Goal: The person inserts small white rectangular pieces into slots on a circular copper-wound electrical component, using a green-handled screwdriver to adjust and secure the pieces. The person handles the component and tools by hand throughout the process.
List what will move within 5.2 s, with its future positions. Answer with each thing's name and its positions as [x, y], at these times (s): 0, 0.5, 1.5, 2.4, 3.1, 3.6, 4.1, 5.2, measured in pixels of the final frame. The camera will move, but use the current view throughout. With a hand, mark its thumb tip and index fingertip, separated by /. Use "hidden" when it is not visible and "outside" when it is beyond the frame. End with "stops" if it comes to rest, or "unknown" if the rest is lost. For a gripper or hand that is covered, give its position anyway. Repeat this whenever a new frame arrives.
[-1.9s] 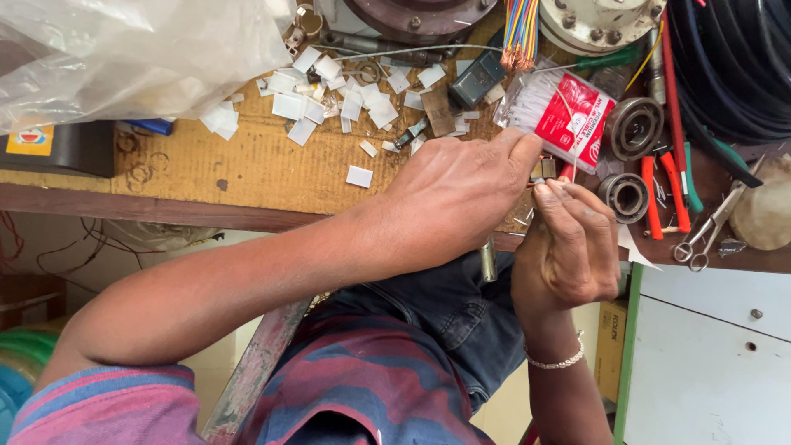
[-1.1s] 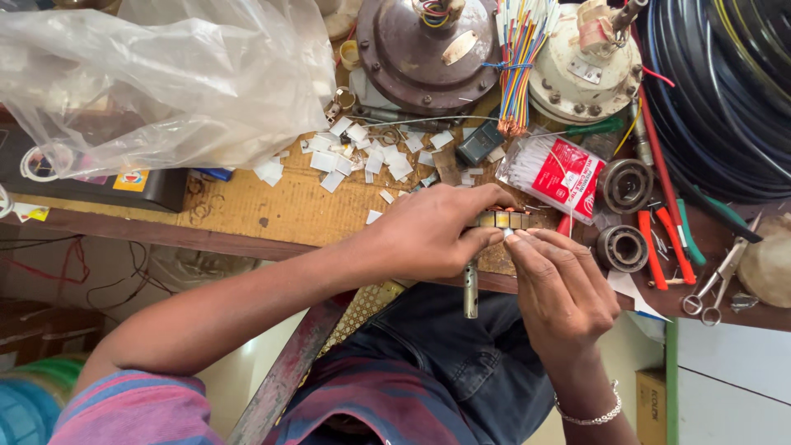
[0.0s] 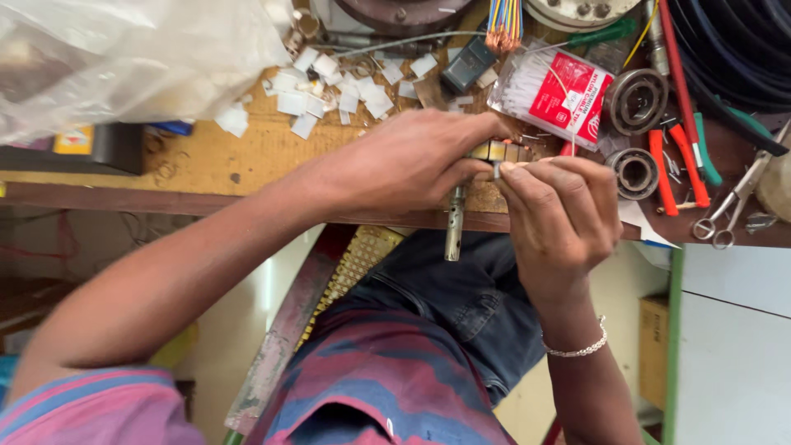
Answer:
copper-wound stator with metal shaft: [482, 153] [478, 170] [485, 176] [484, 175] [493, 192] [499, 180] [507, 163] [519, 146]
small white rectangular piece: [498, 172] [498, 186] [499, 193] [502, 193] [495, 212] [501, 200] [524, 180] [562, 161]
left hand: [490, 174]/[504, 137] [494, 203]/[490, 137] [501, 204]/[491, 141] [504, 205]/[488, 147] [489, 208]/[494, 157] [511, 175]/[491, 157] [523, 154]/[498, 145] [527, 224]/[530, 107]
right hand: [499, 171]/[515, 161] [491, 197]/[518, 147] [490, 199]/[519, 156] [493, 190]/[518, 156] [506, 217]/[510, 155] [502, 208]/[515, 157] [511, 172]/[532, 148] [560, 179]/[569, 161]

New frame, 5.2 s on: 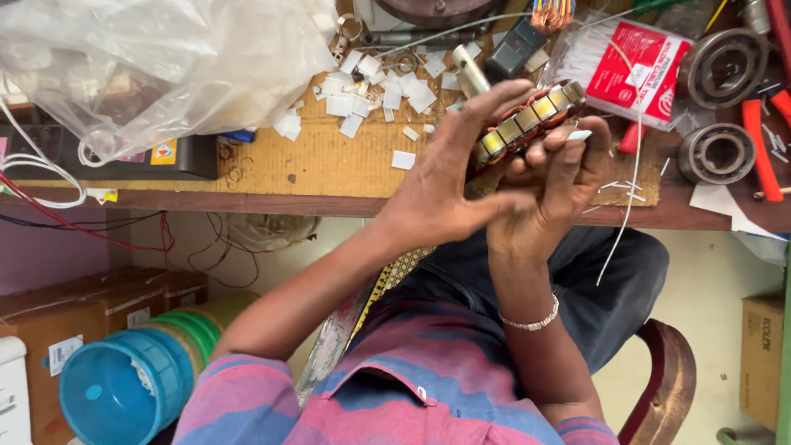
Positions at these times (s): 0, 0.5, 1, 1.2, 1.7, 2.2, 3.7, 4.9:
copper-wound stator with metal shaft: [524, 124] [497, 143] [496, 129] [497, 117] [500, 129] [500, 135] [496, 137] [506, 138]
small white rectangular piece: [578, 136] [520, 179] [512, 180] [506, 177] [517, 179] [515, 183] [507, 168] [553, 143]
left hand: [531, 199]/[519, 81] [497, 162]/[489, 62] [499, 158]/[480, 38] [500, 147]/[475, 21] [504, 159]/[483, 41] [508, 157]/[526, 73] [503, 154]/[515, 103] [520, 157]/[527, 108]
right hand: [576, 154]/[587, 135] [533, 178]/[552, 173] [514, 180]/[533, 180] [510, 171]/[526, 171] [515, 178]/[534, 180] [513, 180]/[532, 185] [510, 167]/[530, 163] [556, 135]/[584, 135]

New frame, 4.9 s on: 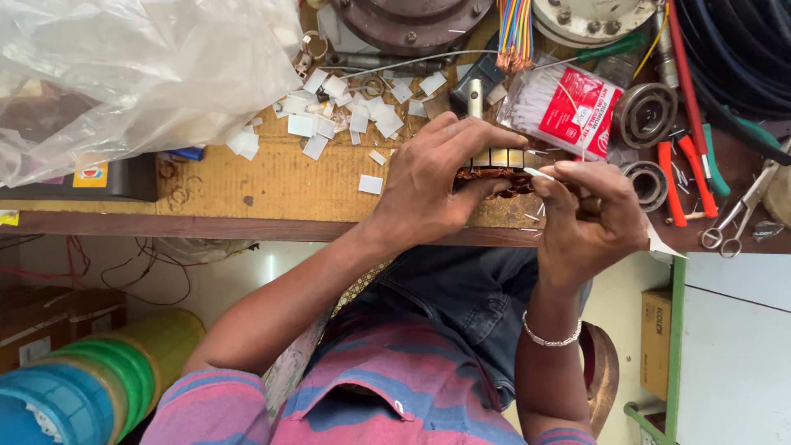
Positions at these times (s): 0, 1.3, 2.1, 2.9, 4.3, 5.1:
small white rectangular piece: [535, 173] [528, 180] [526, 187] [519, 187] [510, 167] [518, 170]
left hand: [505, 184]/[517, 140] [512, 191]/[533, 144] [511, 191]/[520, 152] [519, 201]/[514, 158] [509, 178]/[495, 148] [509, 180]/[498, 146]
right hand: [539, 166]/[564, 169] [542, 184]/[551, 169] [537, 186]/[546, 181] [532, 196]/[531, 186] [518, 177]/[514, 169] [530, 180]/[522, 172]

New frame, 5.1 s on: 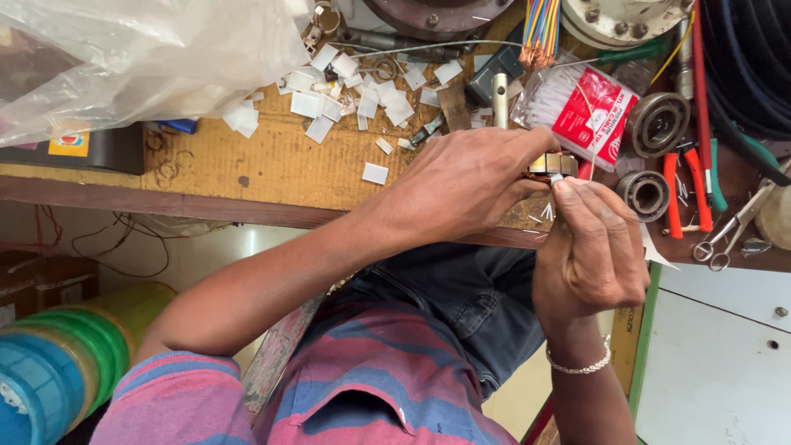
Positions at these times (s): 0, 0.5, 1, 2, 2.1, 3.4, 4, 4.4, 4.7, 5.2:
copper-wound stator with metal shaft: [534, 166] [533, 170] [533, 178] [511, 213] [509, 216] [519, 217] [516, 202] [527, 184] [512, 175] [507, 178]
small white rectangular piece: [556, 178] [556, 182] [551, 192] [524, 230] [521, 232] [534, 251] hidden hidden hidden hidden
green-handled screwdriver: [624, 56] [624, 56] [624, 56] [624, 56] [624, 56] [624, 56] [624, 56] [624, 56] [624, 56] [729, 110]
left hand: [544, 188]/[535, 151] [543, 193]/[536, 156] [539, 202]/[548, 161] [515, 235]/[514, 179] [514, 239]/[513, 184] [529, 252]/[530, 206] [531, 241]/[526, 199] [518, 209]/[527, 164] [505, 205]/[509, 152] [500, 202]/[506, 150]
right hand: [567, 189]/[563, 181] [558, 191]/[561, 184] [552, 199]/[561, 191] [520, 237]/[543, 190] [514, 234]/[538, 191] [536, 245]/[555, 208] [535, 227]/[545, 200] [622, 159]/[629, 135] [627, 76]/[617, 57] [689, 72]/[701, 50]

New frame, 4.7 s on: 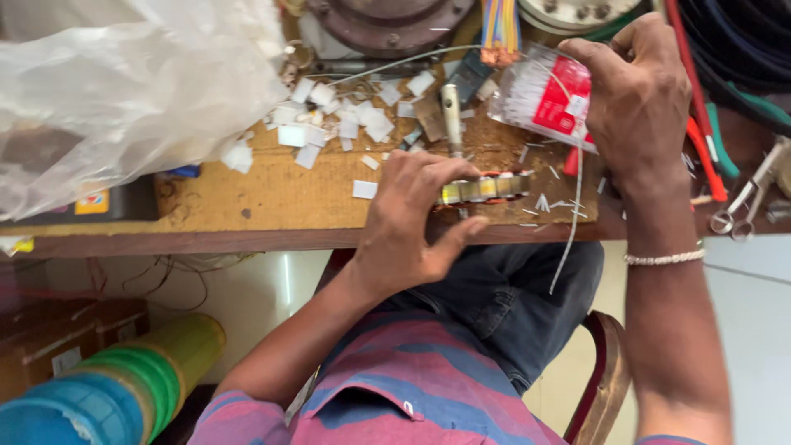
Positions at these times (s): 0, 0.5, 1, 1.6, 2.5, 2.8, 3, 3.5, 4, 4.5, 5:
copper-wound stator with metal shaft: [476, 190] [470, 194] [464, 194] [455, 194] [455, 199] [458, 194] [460, 190] [459, 191] [468, 187] [488, 181] [467, 187]
green-handled screwdriver: [599, 35] [694, 93] [609, 187] [650, 232] [564, 241] [567, 200] [578, 226] [593, 232] [616, 224] [620, 199] [643, 173]
left hand: [476, 218]/[466, 170] [471, 216]/[461, 169] [466, 212]/[452, 168] [473, 215]/[464, 166] [471, 219]/[474, 164] [467, 213]/[473, 165] [472, 208]/[474, 161] [473, 211]/[470, 164] [484, 207]/[482, 162] [505, 197]/[502, 148] [460, 208]/[456, 159]
right hand: [592, 72]/[577, 56] [644, 63]/[653, 39] [589, 186]/[658, 134] [629, 234]/[664, 227] [492, 238]/[543, 163] [489, 216]/[533, 146] [491, 212]/[524, 166] [512, 212]/[538, 194] [548, 207]/[575, 195] [550, 188]/[576, 174] [614, 180]/[601, 158]

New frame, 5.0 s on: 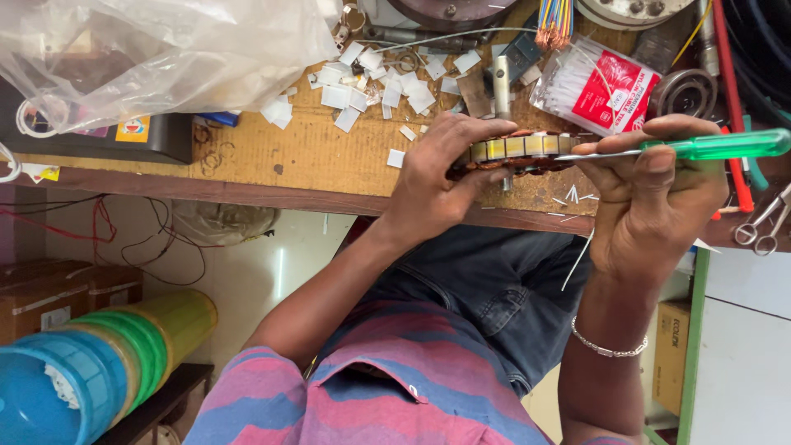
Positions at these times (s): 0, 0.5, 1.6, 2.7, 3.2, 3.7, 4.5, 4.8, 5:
copper-wound stator with metal shaft: [517, 152] [519, 155] [528, 155] [534, 142] [538, 140] [520, 128] [532, 140] [532, 128] [531, 135]
green-handled screwdriver: [695, 148] [684, 162] [687, 180] [662, 208] [639, 18] [578, 55] stops
left hand: [503, 175]/[512, 120] [516, 175]/[535, 120] [525, 178]/[552, 121] [534, 163]/[558, 110] [529, 160]/[552, 102] [519, 152]/[548, 96] [529, 153]/[555, 103] [531, 148]/[554, 99] [541, 157]/[561, 98]
right hand: [667, 152]/[649, 135] [656, 164]/[648, 143] [630, 161]/[642, 151] [597, 153]/[614, 157] [695, 38]/[718, 18] [534, 157]/[549, 134] [556, 143]/[561, 148] [557, 129]/[560, 142] [547, 139]/[560, 147]

